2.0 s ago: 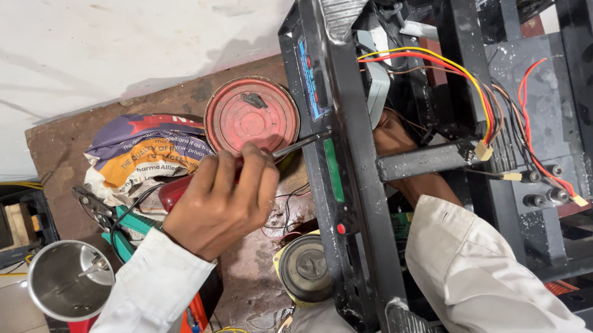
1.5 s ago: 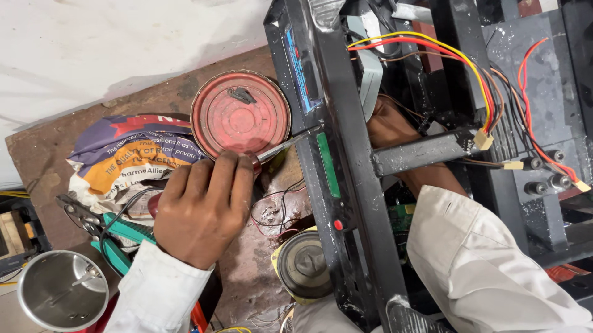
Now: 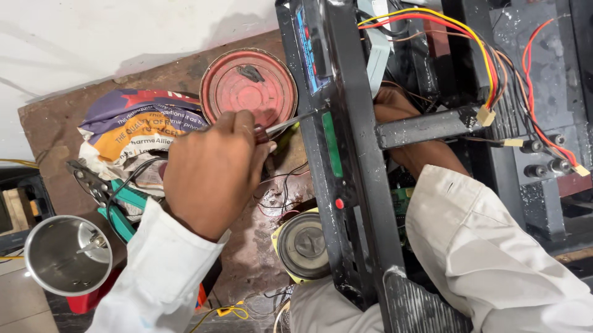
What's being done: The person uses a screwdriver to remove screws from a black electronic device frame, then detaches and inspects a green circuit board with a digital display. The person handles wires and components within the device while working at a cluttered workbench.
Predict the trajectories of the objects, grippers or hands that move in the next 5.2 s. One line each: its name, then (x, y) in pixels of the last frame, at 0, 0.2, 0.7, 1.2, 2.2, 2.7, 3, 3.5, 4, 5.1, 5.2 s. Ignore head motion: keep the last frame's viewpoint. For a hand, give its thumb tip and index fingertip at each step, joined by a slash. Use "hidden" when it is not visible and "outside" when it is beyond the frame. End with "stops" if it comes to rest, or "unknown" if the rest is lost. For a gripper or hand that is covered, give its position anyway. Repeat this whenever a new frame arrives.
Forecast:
red-handled screwdriver: (252, 139) (255, 138) (249, 145) (243, 136) (261, 142) (277, 210) (282, 214) (268, 227) (263, 217) (257, 161) (256, 163)
left hand: (266, 149)/(242, 142) (271, 147)/(247, 138) (252, 144)/(243, 137) (249, 130)/(245, 129) (272, 148)/(266, 125) (288, 212)/(265, 211) (290, 245)/(267, 216) (270, 263)/(245, 238) (256, 256)/(243, 243) (243, 194)/(231, 179) (242, 194)/(230, 178)

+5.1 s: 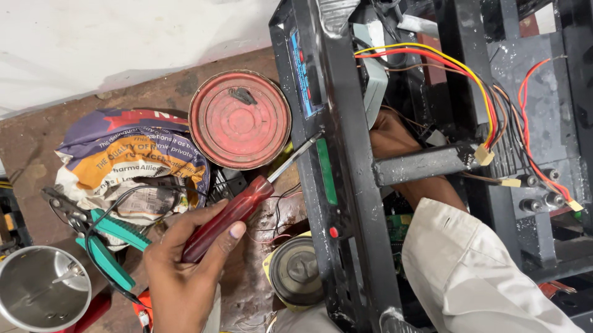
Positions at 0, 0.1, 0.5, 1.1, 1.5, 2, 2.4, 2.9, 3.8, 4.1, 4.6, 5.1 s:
red-handled screwdriver: (252, 194) (251, 196) (250, 192) (245, 186) (247, 189) (242, 183) (246, 179) (253, 176) (266, 183) (262, 182) (271, 186) (274, 195)
left hand: (237, 230)/(225, 212) (237, 230)/(224, 212) (235, 225)/(224, 207) (227, 220)/(217, 200) (229, 221)/(222, 201) (232, 211)/(209, 189) (226, 201)/(205, 195) (239, 198)/(212, 170) (241, 215)/(224, 172) (241, 200)/(222, 184) (247, 215)/(229, 176) (268, 206)/(241, 197)
right hand: (342, 130)/(338, 129) (342, 131)/(338, 129) (341, 132)/(337, 132) (343, 128)/(341, 134) (342, 130)/(339, 133) (343, 132)/(339, 133) (342, 130)/(341, 129) (344, 129)/(342, 134) (347, 138)/(339, 135) (352, 142)/(344, 142) (350, 139)/(342, 142) (350, 139)/(343, 137)

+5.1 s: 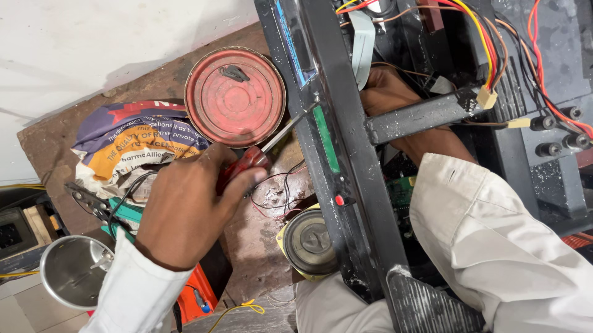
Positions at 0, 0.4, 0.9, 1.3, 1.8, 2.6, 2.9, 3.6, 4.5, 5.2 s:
red-handled screwdriver: (254, 160) (260, 185) (275, 218) (253, 216) stops
left hand: (258, 175)/(231, 170) (271, 208)/(248, 212) (277, 237)/(256, 238) (291, 164)/(287, 146) (315, 101)/(312, 102) (317, 100)/(314, 99) (316, 101)/(312, 102) stops
right hand: (344, 102)/(336, 100) (343, 102)/(332, 97) (347, 100)/(338, 99) (342, 96)/(337, 95) (344, 102)/(340, 101) (348, 100)/(344, 96) (350, 97)/(348, 91) (346, 98)/(342, 99) (342, 96)/(344, 90) (339, 98)/(340, 89)

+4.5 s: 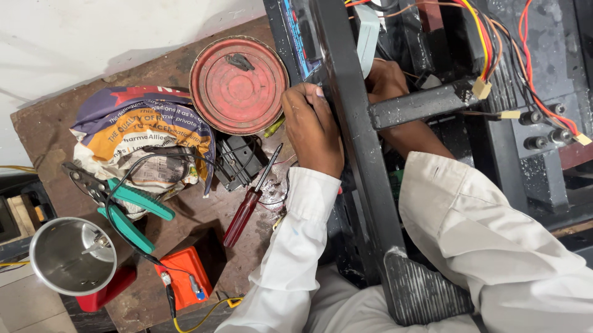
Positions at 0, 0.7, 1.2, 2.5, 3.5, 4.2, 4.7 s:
red-handled screwdriver: (252, 197) (252, 197) (252, 197) (263, 210) (264, 142) stops
left hand: (317, 92)/(314, 94) (316, 91)/(314, 94) (317, 92)/(314, 93) (262, 251)/(242, 239) (238, 188)/(227, 170) (234, 185)/(227, 168) (220, 175)/(221, 165)

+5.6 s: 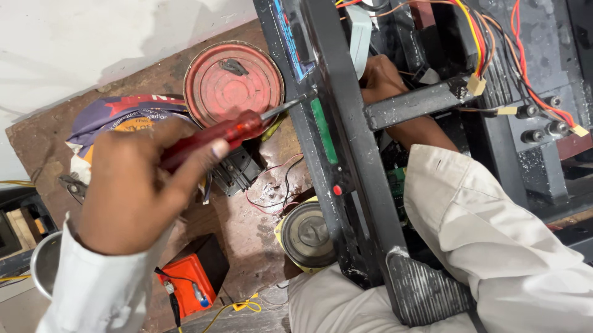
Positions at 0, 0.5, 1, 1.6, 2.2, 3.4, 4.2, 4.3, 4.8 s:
red-handled screwdriver: (239, 128) (236, 131) (236, 131) (243, 129) (240, 140) (362, 260) hidden hidden hidden
left hand: (212, 149)/(192, 157) (225, 163)/(195, 126) (220, 148)/(206, 158) (238, 161)/(216, 140) (223, 139)/(228, 152) (492, 169)/(488, 129) outside outside outside
right hand: (334, 83)/(338, 88) (334, 91)/(330, 84) (338, 90)/(329, 80) (348, 75)/(339, 78) (337, 93)/(333, 89) outside outside outside outside

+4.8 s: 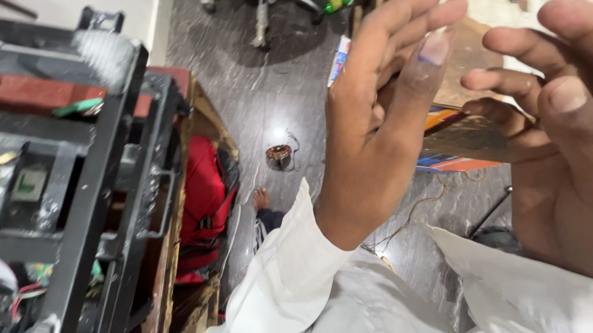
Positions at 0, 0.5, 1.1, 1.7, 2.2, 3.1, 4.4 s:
left hand: (411, 80)/(415, 40) (200, 87)/(198, 36) (164, 51)/(148, 20) outside (278, 15)/(272, 6) (289, 20)/(284, 15) (293, 50)/(289, 43)
right hand: (562, 92)/(548, 37) (417, 88)/(397, 36) (379, 26)/outside (385, 5)/outside (375, 31)/(366, 18) (377, 35)/(367, 23) (438, 82)/(428, 74)

